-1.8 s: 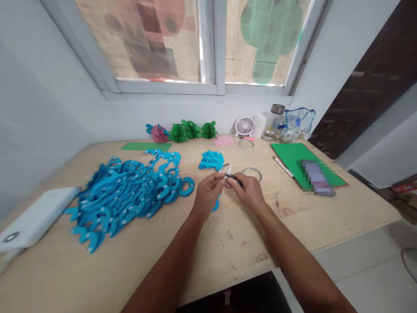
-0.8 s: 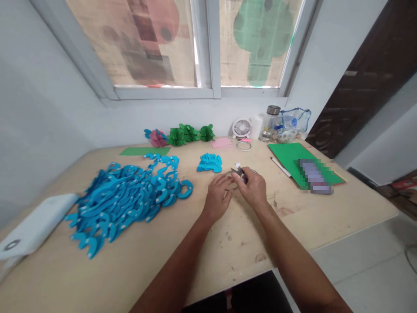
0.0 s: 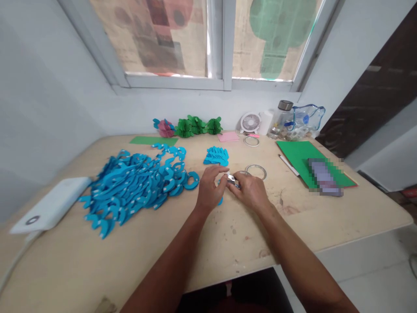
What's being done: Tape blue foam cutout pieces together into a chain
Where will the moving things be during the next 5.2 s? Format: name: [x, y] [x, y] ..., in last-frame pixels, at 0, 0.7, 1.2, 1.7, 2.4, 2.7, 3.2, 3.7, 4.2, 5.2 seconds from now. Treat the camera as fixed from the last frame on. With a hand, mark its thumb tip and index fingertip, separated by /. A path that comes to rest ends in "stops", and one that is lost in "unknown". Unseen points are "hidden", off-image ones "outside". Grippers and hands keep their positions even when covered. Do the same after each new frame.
left hand: [225, 175]/[229, 171] [225, 172]/[225, 170] [226, 174]/[225, 172] [225, 176]/[227, 172] [226, 177]/[229, 173] [226, 177]/[230, 174] [225, 177]/[229, 174] [226, 178]/[230, 175] [228, 178]/[230, 176] [224, 176]/[222, 181]

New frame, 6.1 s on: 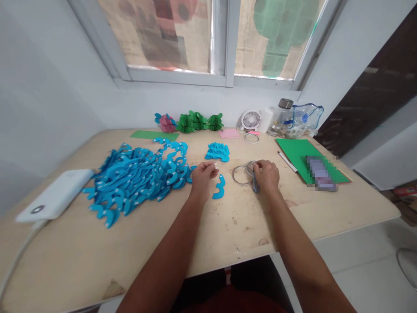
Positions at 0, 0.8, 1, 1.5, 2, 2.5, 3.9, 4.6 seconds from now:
blue 3-shaped foam cutout: [220, 187] [220, 187] [220, 187] [220, 186] [217, 188] [224, 174] [229, 169] [229, 170]
left hand: [217, 164]/[215, 165] [214, 166]/[213, 164] [215, 169]/[215, 166] [214, 171]/[209, 161] [210, 171]/[207, 160] [208, 166]/[203, 159] [226, 170]/[225, 162] [223, 168]/[224, 160]
right hand: [256, 164]/[257, 166] [224, 187]/[224, 182] [223, 188]/[227, 182] [223, 185]/[226, 181] [224, 186]/[222, 184] [231, 174]/[231, 176] [232, 171]/[230, 173] [232, 172]/[231, 173]

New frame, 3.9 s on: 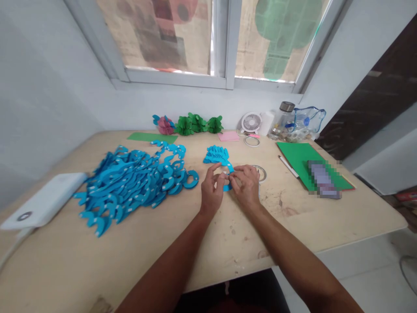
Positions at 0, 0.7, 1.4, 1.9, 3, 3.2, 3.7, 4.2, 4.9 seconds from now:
blue 3-shaped foam cutout: [228, 177] [228, 178] [228, 181] [225, 182] [220, 184] stops
left hand: [225, 177]/[224, 168] [222, 174]/[222, 166] [218, 171]/[218, 165] [219, 170]/[217, 162] [215, 168]/[214, 162] [214, 167]/[213, 162] stops
right hand: [231, 177]/[229, 179] [231, 178]/[230, 179] [237, 175]/[236, 177] [230, 178]/[229, 179] [226, 182]/[223, 183] stops

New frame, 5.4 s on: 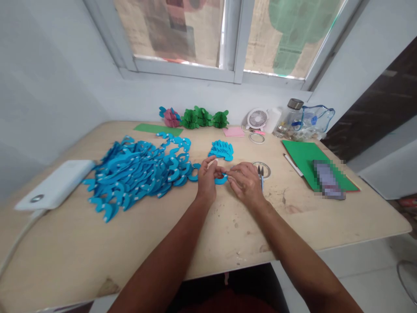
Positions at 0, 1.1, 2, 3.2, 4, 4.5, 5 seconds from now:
blue 3-shaped foam cutout: [223, 178] [235, 169] [231, 167] [236, 172] [232, 167] [237, 162] [239, 161]
left hand: [217, 160]/[216, 157] [226, 166]/[224, 155] [231, 166]/[227, 158] [234, 171]/[234, 174] [229, 166]/[231, 164] [232, 172]/[233, 173] [234, 172]/[235, 175]
right hand: [230, 179]/[225, 174] [235, 174]/[235, 180] [239, 171]/[238, 175] [238, 174]/[233, 175] [235, 174]/[234, 176] [240, 170]/[238, 173] [237, 173]/[236, 175]

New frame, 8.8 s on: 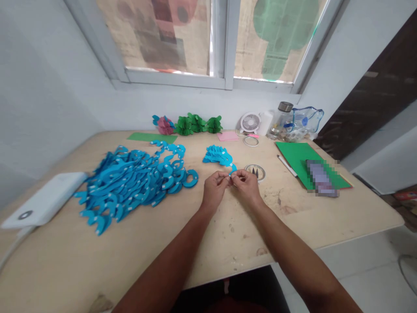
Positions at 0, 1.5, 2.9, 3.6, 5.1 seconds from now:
blue 3-shaped foam cutout: [232, 168] [227, 169] [225, 171] [220, 178] [225, 177]
left hand: [230, 178]/[231, 179] [226, 179]/[228, 179] [226, 173]/[224, 170] [224, 175]/[220, 175] [227, 176]/[217, 161]
right hand: [232, 176]/[231, 179] [236, 176]/[236, 166] [228, 180]/[231, 186] [230, 176]/[231, 185] [255, 172]/[258, 163]

